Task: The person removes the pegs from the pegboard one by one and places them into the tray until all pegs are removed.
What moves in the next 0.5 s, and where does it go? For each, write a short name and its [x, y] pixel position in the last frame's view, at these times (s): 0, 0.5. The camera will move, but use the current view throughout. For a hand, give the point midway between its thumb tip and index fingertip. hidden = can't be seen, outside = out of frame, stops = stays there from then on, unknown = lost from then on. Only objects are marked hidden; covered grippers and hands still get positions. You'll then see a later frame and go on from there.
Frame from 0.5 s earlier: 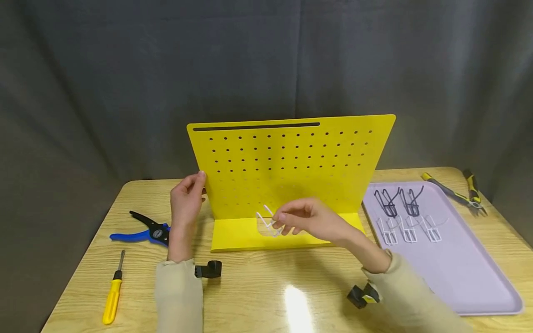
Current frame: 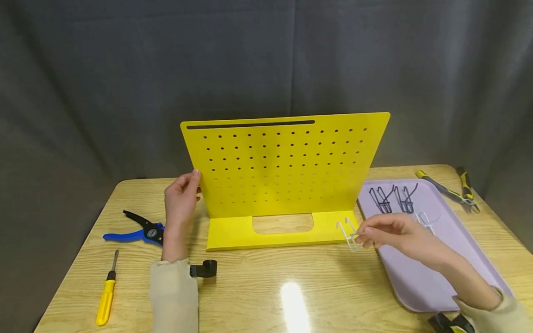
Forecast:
white double-prong wire peg: [350, 235] [403, 257]
right hand: [358, 229] [407, 248]

